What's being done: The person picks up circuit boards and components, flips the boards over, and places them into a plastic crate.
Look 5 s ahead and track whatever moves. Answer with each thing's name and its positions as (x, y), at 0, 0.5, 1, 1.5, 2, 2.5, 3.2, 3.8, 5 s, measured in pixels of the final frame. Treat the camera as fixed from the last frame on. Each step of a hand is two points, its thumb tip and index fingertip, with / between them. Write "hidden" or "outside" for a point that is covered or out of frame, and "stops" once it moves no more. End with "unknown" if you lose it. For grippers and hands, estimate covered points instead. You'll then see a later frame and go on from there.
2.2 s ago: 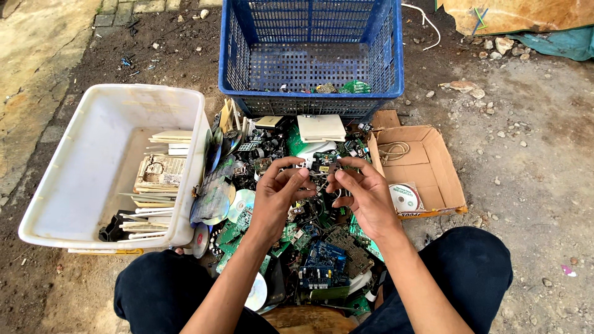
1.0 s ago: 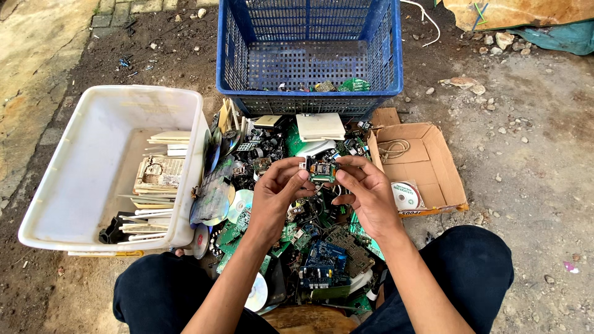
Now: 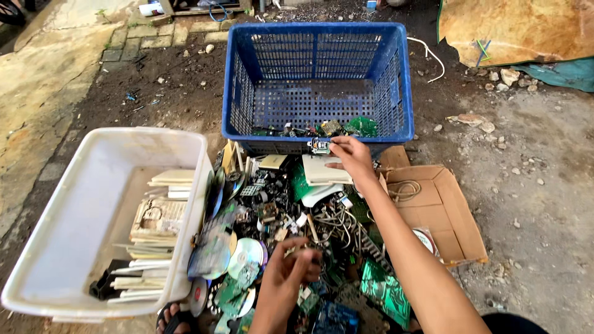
small black and gray component: hidden hidden hidden (279, 186) (297, 184) (322, 209) (334, 238) (328, 242) (325, 243)
left hand: (309, 252)/(309, 243) (300, 260)/(301, 256) (305, 262)/(305, 262) (304, 257)/(306, 256) (290, 237)/(297, 235) (301, 231)/(297, 215) (319, 250)/(320, 228) (312, 247)/(315, 230) (311, 249)/(309, 225)
right hand: (330, 147)/(330, 142) (321, 131)/(322, 124) (285, 185)/(288, 175) (280, 193)/(279, 186) (295, 183)/(297, 185) (332, 199)/(325, 206) (345, 234)/(336, 235) (343, 241)/(333, 231) (331, 262)/(333, 227)

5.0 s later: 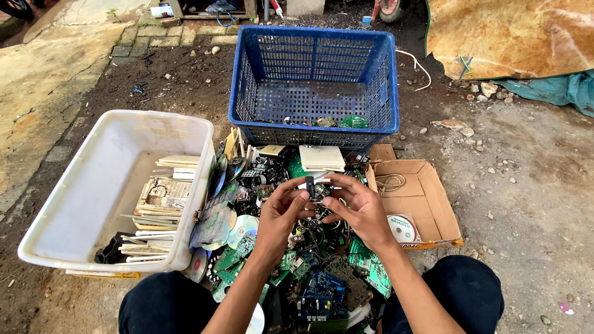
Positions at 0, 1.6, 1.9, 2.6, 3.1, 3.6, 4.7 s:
small metal electronic module: hidden hidden (285, 174) (310, 169) (324, 190) stops
right hand: (323, 202)/(326, 176) (276, 179)/(283, 176) (284, 173)/(286, 173) (320, 168)/(310, 164) (336, 197)/(333, 185) (332, 194)/(333, 186) (336, 202)/(336, 189)

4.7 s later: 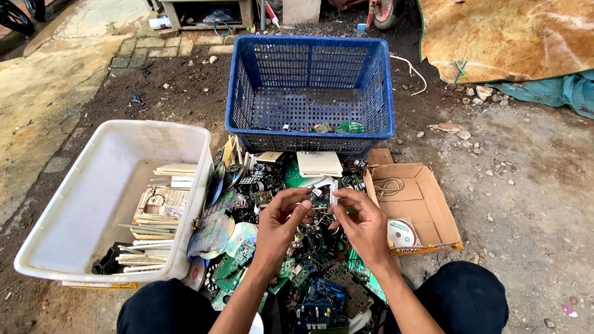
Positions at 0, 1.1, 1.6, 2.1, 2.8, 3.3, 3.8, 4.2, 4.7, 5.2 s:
large green circuit board with capacitors: (294, 173) (294, 173) (293, 177) (291, 176) (322, 161) (319, 168) (321, 162) (319, 168) (316, 172) (308, 167)
right hand: (334, 208)/(334, 195) (329, 126)/(336, 120) (290, 190)/(296, 194) (293, 183)/(295, 188) (365, 154)/(361, 155) (359, 178)/(358, 167) (358, 171)/(363, 166) (363, 174)/(364, 177) (367, 174)/(362, 171) (357, 179)/(349, 169)

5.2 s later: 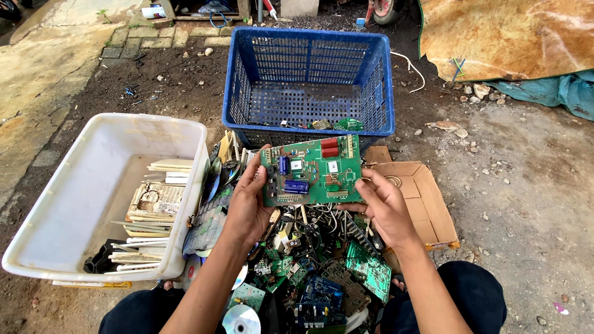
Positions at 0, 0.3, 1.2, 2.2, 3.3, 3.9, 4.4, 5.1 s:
large green circuit board with capacitors: (311, 171) (313, 172) (324, 111) (317, 126) hidden hidden hidden hidden
beige and black Tenda router: (268, 153) (268, 153) (268, 153) (268, 153) (293, 141) (315, 179) (315, 187) (320, 192)
left hand: (262, 169)/(266, 148) (264, 167)/(268, 145) (331, 219)/(333, 215) (330, 232)/(345, 230) (271, 168)/(271, 160) (298, 193)/(280, 169) (287, 184)/(285, 169) (308, 193)/(293, 166)
right hand: (362, 184)/(353, 173) (354, 186)/(348, 172) (342, 118)/(346, 111) (273, 177)/(276, 167) (309, 142)/(316, 141) (344, 183)/(347, 169) (339, 232)/(337, 173) (340, 191)/(346, 184)

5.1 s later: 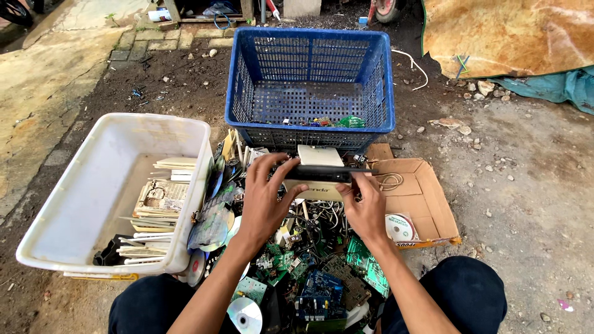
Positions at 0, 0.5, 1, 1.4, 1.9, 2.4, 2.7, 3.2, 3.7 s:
beige and black Tenda router: (317, 183) (305, 196) (304, 195) (312, 209) (326, 208) (326, 193) (320, 181) (317, 186) (320, 194)
left hand: (305, 185)/(291, 158) (280, 167)/(274, 166) (280, 167)/(276, 164) (296, 174)/(286, 161) (305, 182)/(308, 176) (309, 196)/(309, 178) (298, 186)/(295, 174) (297, 185)/(281, 150) (302, 190)/(280, 151)
right hand: (337, 183)/(344, 176) (324, 191)/(331, 185) (318, 197)/(321, 172) (331, 189)/(320, 194) (359, 177)/(350, 174) (377, 173)/(367, 168) (342, 193)/(345, 167) (348, 184)/(369, 149) (343, 191)/(356, 146)

